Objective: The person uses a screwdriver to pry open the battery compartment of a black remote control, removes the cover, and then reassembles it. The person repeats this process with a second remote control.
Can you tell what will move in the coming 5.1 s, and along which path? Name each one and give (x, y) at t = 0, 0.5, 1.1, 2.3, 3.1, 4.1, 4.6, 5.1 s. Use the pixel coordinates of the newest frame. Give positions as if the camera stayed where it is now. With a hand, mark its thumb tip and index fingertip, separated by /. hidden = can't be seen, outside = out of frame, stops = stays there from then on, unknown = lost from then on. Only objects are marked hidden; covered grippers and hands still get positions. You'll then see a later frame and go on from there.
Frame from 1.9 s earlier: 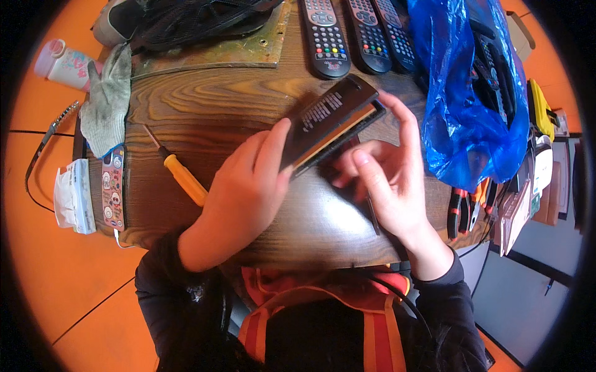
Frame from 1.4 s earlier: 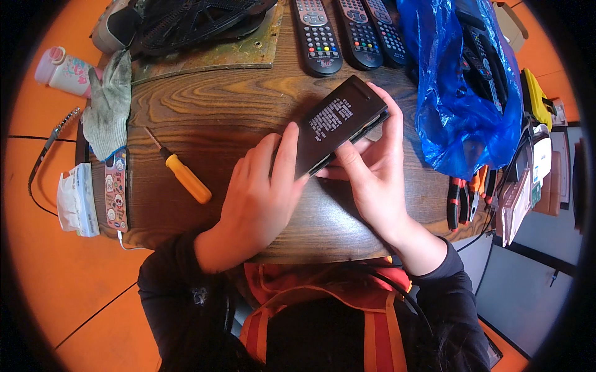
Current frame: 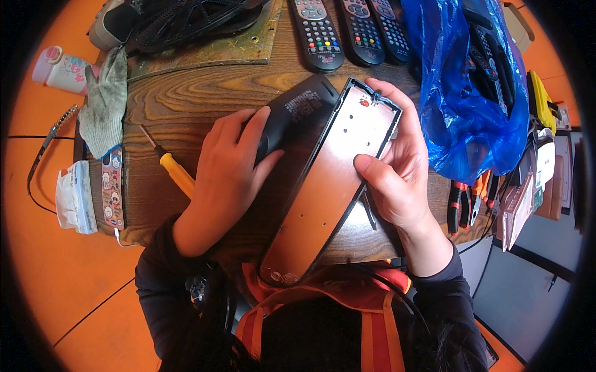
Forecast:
black remote back shell with white label: (268, 128) (273, 121) (262, 134) (262, 134) (273, 123) (399, 140) (410, 80) (371, 78)
remote front half with orange circuit board: (331, 183) (329, 188) (322, 174) (326, 177) (195, 94) (221, 96) (239, 103) (219, 111)
left hand: (270, 153)/(265, 110) (281, 156)/(283, 130) (302, 208)/(319, 177) (320, 209)/(333, 193) (182, 84)/(209, 54) (215, 89)/(240, 69) (191, 86)/(253, 65) (161, 111)/(235, 67)
right hand: (356, 156)/(374, 81) (350, 156)/(369, 79) (331, 155)/(357, 87) (345, 144)/(381, 75) (276, 164)/(250, 150) (395, 166)/(479, 141) (433, 120)/(467, 83) (408, 143)/(444, 84)

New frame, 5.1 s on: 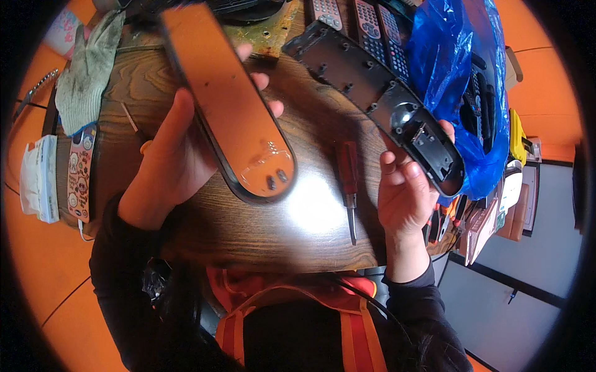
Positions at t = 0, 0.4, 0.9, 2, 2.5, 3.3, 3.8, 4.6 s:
black remote back shell with white label: (384, 100) (346, 121) (325, 120) (378, 84) (392, 81) (376, 90) (303, 115) (291, 112)
remote front half with orange circuit board: (231, 102) (241, 128) (230, 109) (229, 104) (223, 104) (267, 127) (273, 135) (284, 125)
left hand: (172, 87)/(251, 59) (217, 153)/(273, 87) (216, 129)/(270, 73) (269, 191)/(286, 82) (266, 183)/(279, 75) (306, 212)/(320, 131) (313, 204)/(326, 163) (317, 201)/(325, 148)
right hand: (408, 166)/(443, 118) (350, 204)/(408, 147) (333, 201)/(386, 144) (423, 151)/(381, 126) (423, 150)/(383, 126) (400, 211)/(412, 141) (348, 203)/(358, 156) (341, 213)/(350, 161)

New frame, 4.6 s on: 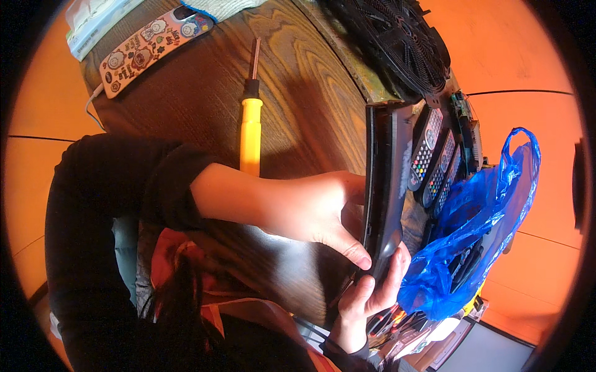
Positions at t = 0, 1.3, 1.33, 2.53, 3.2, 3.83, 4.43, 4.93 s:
black remote back shell with white label: (393, 193) (388, 188) (388, 189) (355, 160) (359, 169) (359, 177) (368, 172) (389, 209)
remote front half with orange circuit board: (372, 193) (374, 188) (375, 189) (345, 163) (348, 172) (347, 180) (341, 175) (398, 197)
left hand: (360, 263)/(392, 232) (365, 259)/(388, 220) (366, 259)/(388, 219) (366, 180)/(359, 164) (375, 221)/(374, 202) (374, 148)/(385, 180) (385, 182)/(401, 183) (366, 172)/(383, 144)
right hand: (362, 279)/(395, 249) (356, 273)/(385, 241) (355, 273)/(384, 242) (357, 242)/(383, 223) (353, 247)/(378, 229) (360, 248)/(374, 235) (407, 261)/(409, 223) (412, 265)/(428, 247)

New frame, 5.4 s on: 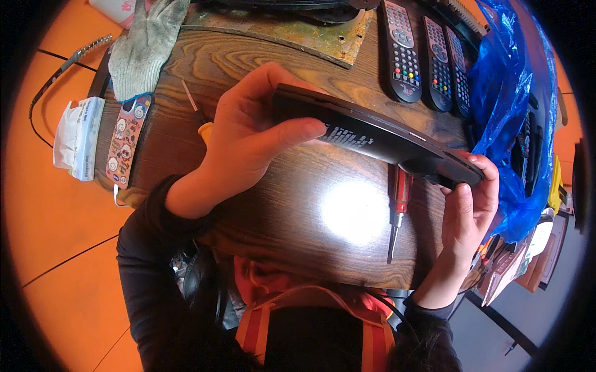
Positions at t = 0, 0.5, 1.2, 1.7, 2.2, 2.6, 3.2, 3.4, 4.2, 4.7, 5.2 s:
black remote back shell with white label: (382, 144) (380, 153) (390, 171) (390, 176) (368, 195) (373, 194) (385, 180) (382, 181) (376, 185) (367, 195) (401, 135)
remote front half with orange circuit board: (386, 126) (384, 135) (398, 150) (397, 157) (372, 182) (376, 183) (388, 168) (385, 170) (377, 176) (369, 183) (406, 121)
left hand: (306, 132)/(308, 93) (329, 144)/(324, 94) (305, 163)/(287, 108) (312, 166)/(294, 118) (337, 201)/(336, 165) (337, 201)/(353, 167) (341, 176)/(349, 150) (344, 180)/(345, 157) (348, 193)/(364, 163) (349, 202)/(359, 181) (286, 111)/(292, 78)
right hand: (458, 185)/(468, 157) (443, 182)/(461, 159) (439, 194)/(465, 168) (447, 202)/(468, 186) (401, 215)/(429, 184) (402, 208)/(424, 190) (414, 190)/(431, 178) (414, 193)/(430, 182) (393, 200)/(409, 172) (375, 204)/(392, 189) (465, 192)/(499, 146)

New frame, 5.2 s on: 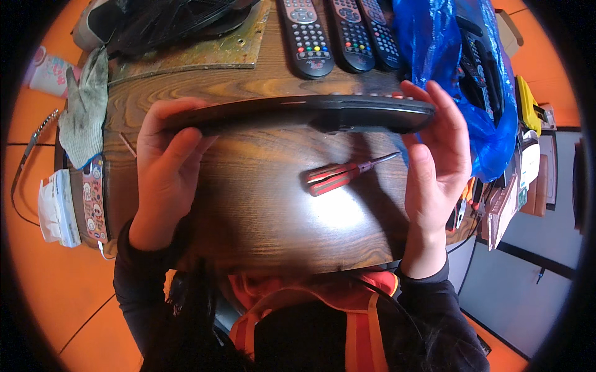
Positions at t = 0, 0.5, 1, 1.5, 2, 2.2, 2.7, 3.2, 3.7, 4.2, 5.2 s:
black remote back shell with white label: (300, 115) (325, 135) (311, 125) (317, 132) (294, 131) (289, 146) (281, 143) (280, 157) (276, 148) (323, 149) (348, 146)
remote front half with orange circuit board: (300, 100) (328, 110) (313, 93) (316, 149) (294, 143) (290, 161) (283, 153) (282, 174) (278, 159) (323, 158) (351, 155)
left hand: (191, 135)/(189, 103) (193, 129)/(205, 105) (210, 132)/(217, 94) (193, 111)/(230, 109) (190, 143)/(211, 113) (222, 186)/(213, 135) (233, 175)/(224, 140) (264, 193)/(252, 169) (246, 182)/(240, 156) (281, 171)/(283, 141) (278, 182)/(279, 172)
right hand: (404, 146)/(433, 83) (414, 167)/(434, 132) (416, 128)/(411, 102) (386, 176)/(415, 128) (393, 151)/(389, 111) (380, 169)/(386, 130) (374, 155)/(385, 127) (333, 169)/(343, 145) (334, 162)/(342, 131) (324, 162)/(327, 138) (339, 156)/(348, 134)

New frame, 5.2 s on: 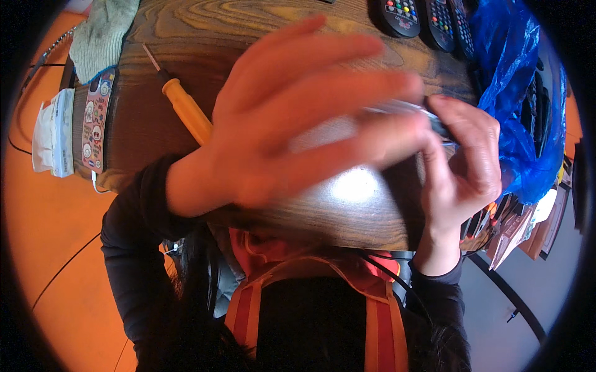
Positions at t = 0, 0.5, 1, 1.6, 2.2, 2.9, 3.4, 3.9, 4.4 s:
black remote back shell with white label: (430, 117) (382, 65) (364, 75) (361, 95) (359, 76) (335, 73) (347, 72) (373, 97) (386, 126)
remote front half with orange circuit board: (430, 127) (372, 75) (352, 87) (348, 109) (349, 92) (346, 113) (359, 131) (366, 114) (374, 98)
left hand: (345, 132)/(363, 119) (354, 98)/(339, 16) (371, 132)/(344, 38) (386, 171)/(362, 79) (288, 15)/(332, 16) (346, 79)/(352, 57) (348, 99)/(359, 57) (357, 87)/(369, 102) (362, 131)/(351, 125)
right hand: (415, 124)/(435, 105) (442, 136)/(467, 117) (382, 140)/(421, 88) (388, 126)/(388, 80) (382, 182)/(416, 91) (364, 167)/(399, 105) (372, 142)/(409, 92) (399, 126)/(395, 86) (405, 120)/(395, 86)

